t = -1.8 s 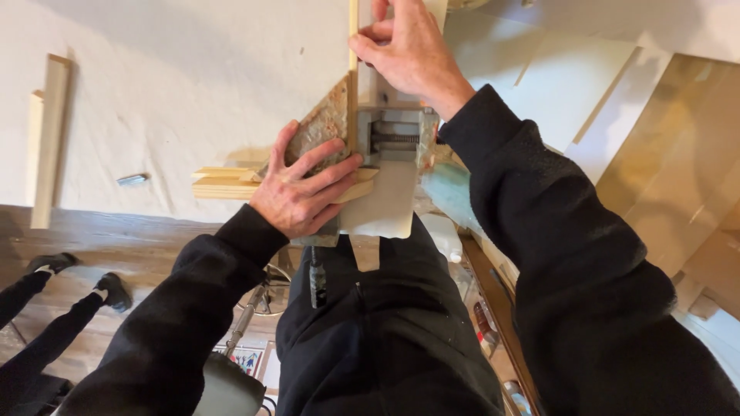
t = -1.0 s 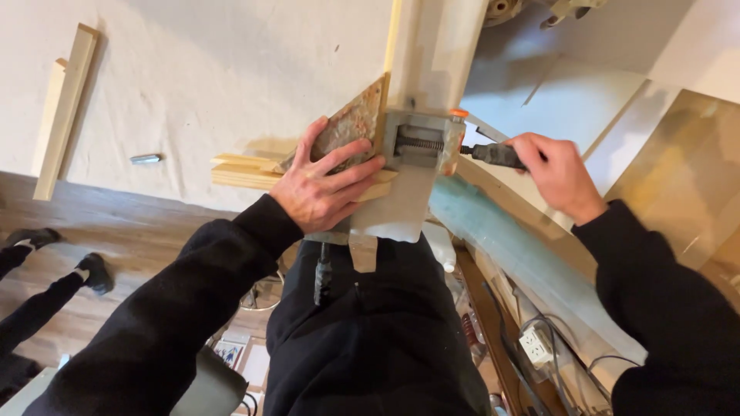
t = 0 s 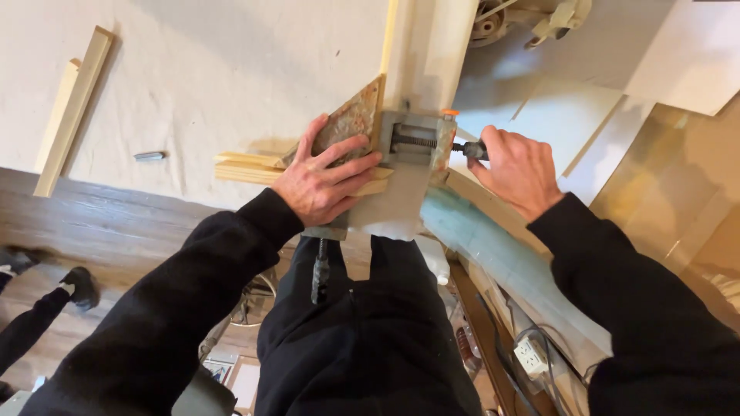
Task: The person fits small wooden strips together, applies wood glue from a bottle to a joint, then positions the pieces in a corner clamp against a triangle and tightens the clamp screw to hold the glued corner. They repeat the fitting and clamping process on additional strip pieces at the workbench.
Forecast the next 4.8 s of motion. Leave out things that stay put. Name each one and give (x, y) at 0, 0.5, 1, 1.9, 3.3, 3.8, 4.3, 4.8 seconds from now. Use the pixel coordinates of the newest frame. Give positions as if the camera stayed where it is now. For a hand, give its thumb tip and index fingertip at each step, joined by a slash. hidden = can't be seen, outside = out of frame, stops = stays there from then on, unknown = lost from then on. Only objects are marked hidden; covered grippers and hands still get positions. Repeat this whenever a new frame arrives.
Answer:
short mitered wooden strip: (301, 179) (293, 175) (318, 185) (303, 185) (275, 182) stops
left hand: (352, 205)/(369, 174) (346, 197)/(359, 172) (343, 199)/(358, 173) (323, 192)/(359, 156) (240, 160)/(263, 149) (240, 161)/(265, 147) stops
right hand: (472, 157)/(492, 144) (467, 170)/(487, 154) (328, 278)/(298, 281) (294, 214)/(362, 198) (292, 208)/(336, 195) (295, 214)/(338, 198) stops

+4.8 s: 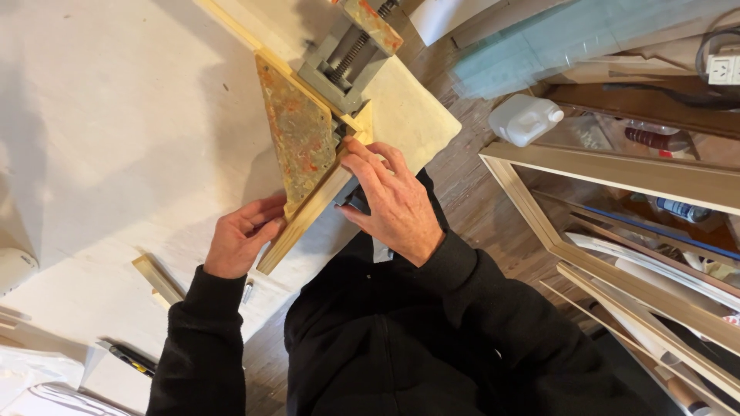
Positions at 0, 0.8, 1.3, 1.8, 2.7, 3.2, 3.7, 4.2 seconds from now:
black clamp screw handle: hidden hidden (414, 231) (414, 231) (414, 231) (414, 231) (414, 231) (427, 238)
left hand: (278, 224)/(283, 195) (277, 223)/(282, 195) (276, 224)/(280, 197) (276, 224)/(280, 198) (332, 193)/(340, 134) (336, 192)/(349, 132) (336, 187)/(348, 128) (334, 188)/(343, 128)
right hand: (344, 213)/(345, 160) (357, 145)/(372, 121) (353, 137)/(368, 131) (352, 136)/(367, 130) (351, 142)/(366, 137) (354, 138)/(367, 136) (385, 152)/(385, 140) (428, 249)/(434, 222)

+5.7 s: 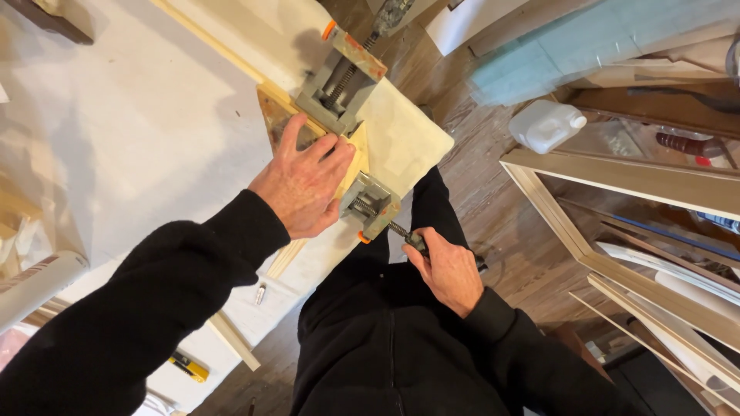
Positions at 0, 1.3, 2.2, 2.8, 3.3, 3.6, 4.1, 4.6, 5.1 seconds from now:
short mitered wooden strip: (316, 210) (312, 193) stops
black clamp screw handle: (393, 13) outside (359, 20) stops
black clamp screw handle: (424, 246) (426, 237) (411, 259) (411, 259) hidden hidden hidden hidden hidden
small metal strip of nails: (260, 294) (260, 294) (260, 294) (316, 324) (324, 351) (334, 354) (310, 289) (290, 275) (290, 275)
tiny metal nail: hidden hidden hidden hidden hidden (331, 358) (315, 312) (307, 320) (300, 352)
left hand: (334, 199)/(344, 146) (442, 211)/(450, 219) (292, 286)/(258, 289) (321, 330)/(318, 318) (331, 356)/(330, 348) (335, 362)/(334, 356) (310, 296)/(302, 293) (288, 323)/(258, 329) (294, 378)/(276, 389)
right hand: (408, 250)/(418, 234) outside (409, 26)/outside (326, 333)/(293, 332) (332, 351)/(312, 357) (341, 358)/(319, 362) (313, 311)/(316, 307) (304, 318)/(310, 317) (314, 322)/(329, 326)

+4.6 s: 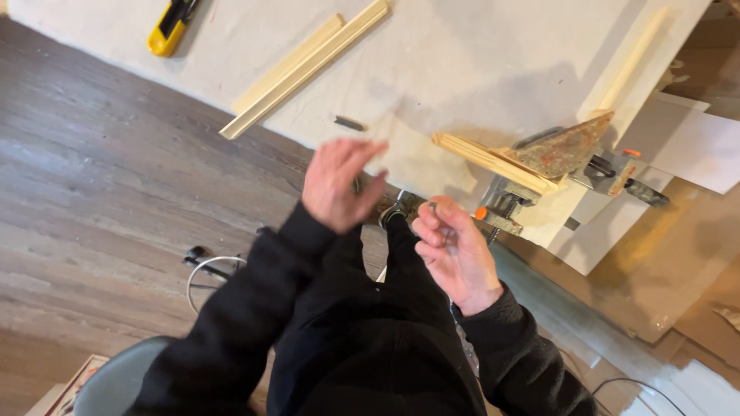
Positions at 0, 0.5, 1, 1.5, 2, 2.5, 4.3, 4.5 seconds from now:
tiny metal nail: (432, 207) (418, 213) (422, 238) (442, 263) (533, 306) hidden hidden hidden
left hand: (382, 174)/(382, 144) (409, 221)/(410, 210) (405, 233)/(405, 220) (376, 252)/(358, 261) (541, 324)/(555, 317) (560, 317)/(568, 322) (574, 225)/(576, 221) (571, 225)/(573, 221)
right hand: (443, 206)/(437, 209) (430, 213)/(433, 230) (428, 241)/(426, 241) (451, 262)/(442, 265) (530, 303)/(524, 309) (584, 325)/(581, 323) unknown

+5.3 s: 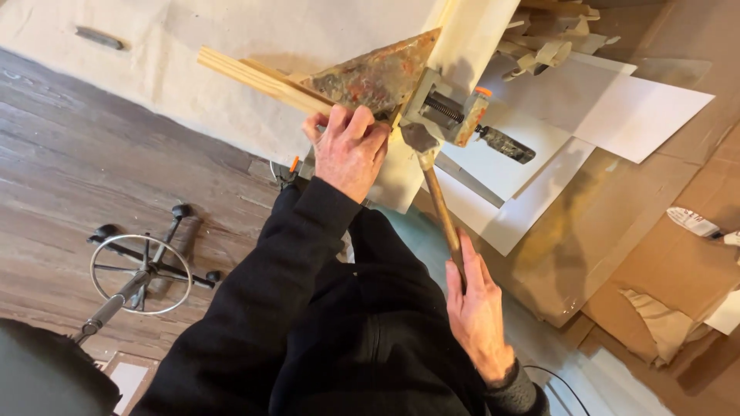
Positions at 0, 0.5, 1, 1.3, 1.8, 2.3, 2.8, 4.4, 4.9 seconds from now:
wooden-handled hammer: (439, 202) (437, 197) (431, 196) (429, 195) (429, 195) (457, 187) (510, 211) (432, 193) (548, 54)
left hand: (384, 139)/(383, 136) (383, 137)/(380, 133) (385, 140)/(380, 135) (384, 137)/(380, 133) (382, 136)/(378, 131) (380, 128)/(378, 126) (385, 131)/(380, 47) (368, 127)/(377, 43) (370, 145)/(357, 53)
right hand: (450, 263)/(464, 229) (445, 259)/(457, 227) (442, 258)/(456, 228) (443, 257)/(457, 229) (437, 255)/(451, 225) (455, 257)/(470, 227) (475, 264)/(479, 245) (434, 235)/(437, 229) (566, 119)/(571, 106)

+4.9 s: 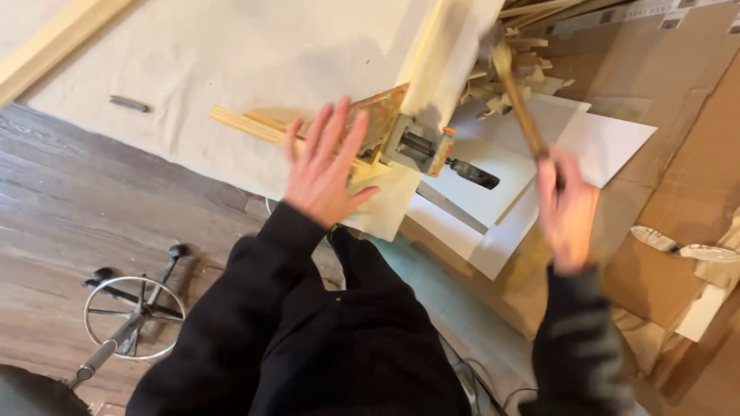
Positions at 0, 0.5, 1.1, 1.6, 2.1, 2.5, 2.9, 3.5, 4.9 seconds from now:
long thin wooden strip: (417, 60) (417, 60) (417, 60) (417, 60) (417, 60) (417, 60) (417, 60) (417, 60) (432, 51)
short mitered wooden strip: (294, 141) (294, 141) (294, 141) (294, 141) (294, 141) (294, 141) (294, 141) (294, 141) (281, 95)
black clamp screw handle: (475, 174) (475, 174) (480, 185) (488, 175) (492, 176) (496, 185) (492, 184) (480, 183) hidden
black clamp screw handle: hidden (319, 254) (303, 249) (302, 245) (306, 256) (305, 265) (301, 261) hidden (268, 220)
left hand: (371, 189)/(358, 116) (332, 264)/(310, 248) (317, 241)/(305, 254) (318, 253)/(307, 256) (298, 256)/(310, 261) (294, 255)/(310, 267) (296, 267)/(299, 261) (355, 169)/(307, 108) (314, 118)/(308, 78)
right hand: (541, 164)/(545, 153) (537, 10)/(542, 10) (468, 174)/(475, 202) (474, 174)/(482, 175) (494, 178)/(488, 184) (485, 187)/(495, 176) (493, 185)/(487, 186) (499, 183)/(512, 162) (431, 55)/(445, 53)

